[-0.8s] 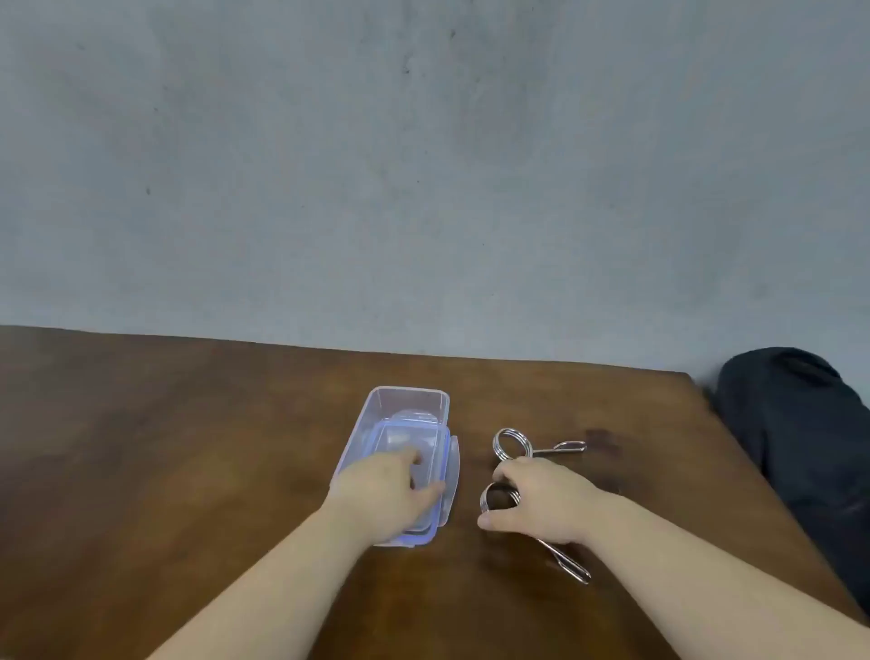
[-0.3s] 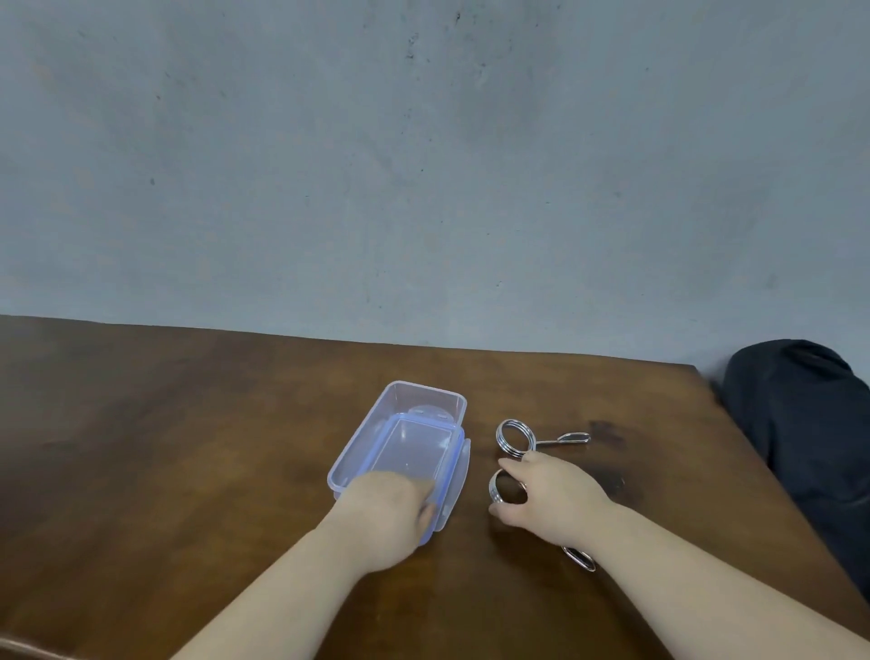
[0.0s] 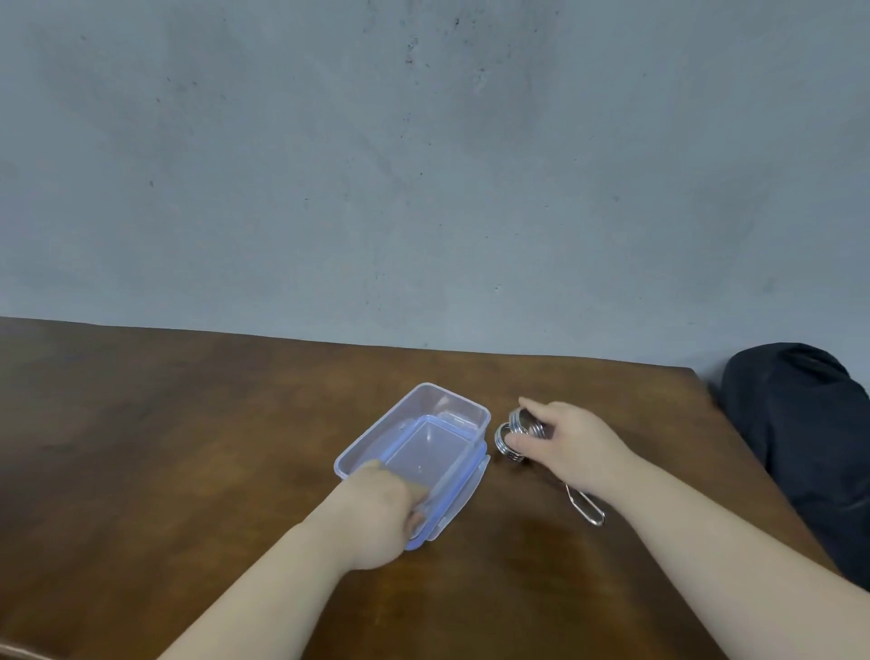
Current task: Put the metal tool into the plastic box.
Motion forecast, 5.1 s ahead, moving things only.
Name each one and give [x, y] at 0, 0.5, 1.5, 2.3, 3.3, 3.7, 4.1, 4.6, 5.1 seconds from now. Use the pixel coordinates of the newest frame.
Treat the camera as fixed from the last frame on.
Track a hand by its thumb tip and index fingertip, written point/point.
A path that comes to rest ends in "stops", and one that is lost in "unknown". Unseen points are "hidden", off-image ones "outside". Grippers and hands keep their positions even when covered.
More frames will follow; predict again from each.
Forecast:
clear plastic box: [413, 453] [453, 471] [470, 489] [472, 481] [469, 481] [459, 480] [460, 477] [463, 477] [480, 441]
clear lid with blue rim: [427, 476] [459, 495] [478, 506] [478, 506] [478, 506] [478, 506] [478, 506] [478, 506] [470, 509]
metal spring clip: [533, 455] [459, 433] [447, 481] [447, 481] [447, 481] [447, 481] [447, 481] [447, 481] [455, 445]
metal spring clip: [534, 426] [534, 426] [534, 426] [587, 483] [473, 432] [462, 468] [469, 472] [472, 472] [486, 443]
left hand: [413, 500]/[395, 521] [365, 515]/[388, 518] [427, 542]/[388, 445] [440, 531]/[434, 444] [436, 530]/[431, 446] [444, 530]/[430, 442] [447, 528]/[431, 442] [442, 529]/[427, 441] [444, 552]/[425, 451]
right hand: [506, 434]/[518, 394] [433, 446]/[424, 399] [483, 406]/[473, 404] [590, 516]/[566, 481] [479, 455]/[487, 439] [466, 482]/[473, 462] [469, 487]/[480, 468] [471, 528]/[497, 520] [488, 479]/[513, 488]

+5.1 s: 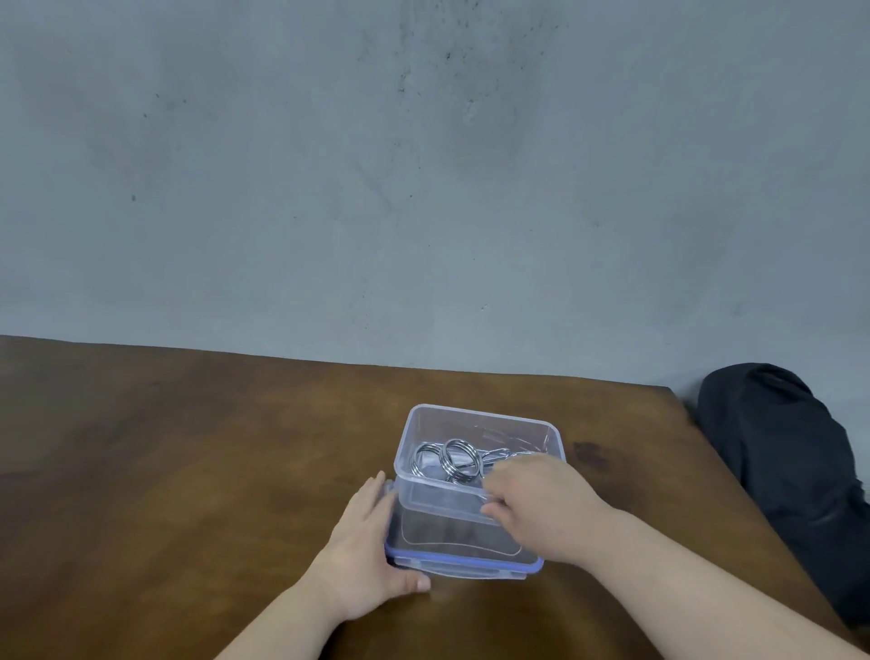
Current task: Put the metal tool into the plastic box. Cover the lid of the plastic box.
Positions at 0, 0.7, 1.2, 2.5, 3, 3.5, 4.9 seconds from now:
clear plastic box: [476, 463] [501, 465] [515, 492] stops
clear lid with blue rim: [462, 531] [460, 550] [485, 491] [498, 475] [500, 487] [502, 494] [510, 496]
metal spring clip: [446, 465] [463, 472] [477, 490] stops
metal spring clip: [478, 464] [498, 472] [510, 486] stops
left hand: [436, 577]/[415, 472] [387, 477]/[388, 497] [420, 405]/[419, 432] [427, 434]/[434, 447] [428, 444]/[432, 441] [428, 439]/[431, 435] [494, 523]/[482, 444]
right hand: [480, 501]/[506, 509] [515, 518]/[535, 524] [575, 466]/[581, 494] [563, 438]/[548, 452] [571, 464]/[549, 458] [581, 456]/[561, 465] [548, 462]/[536, 442]

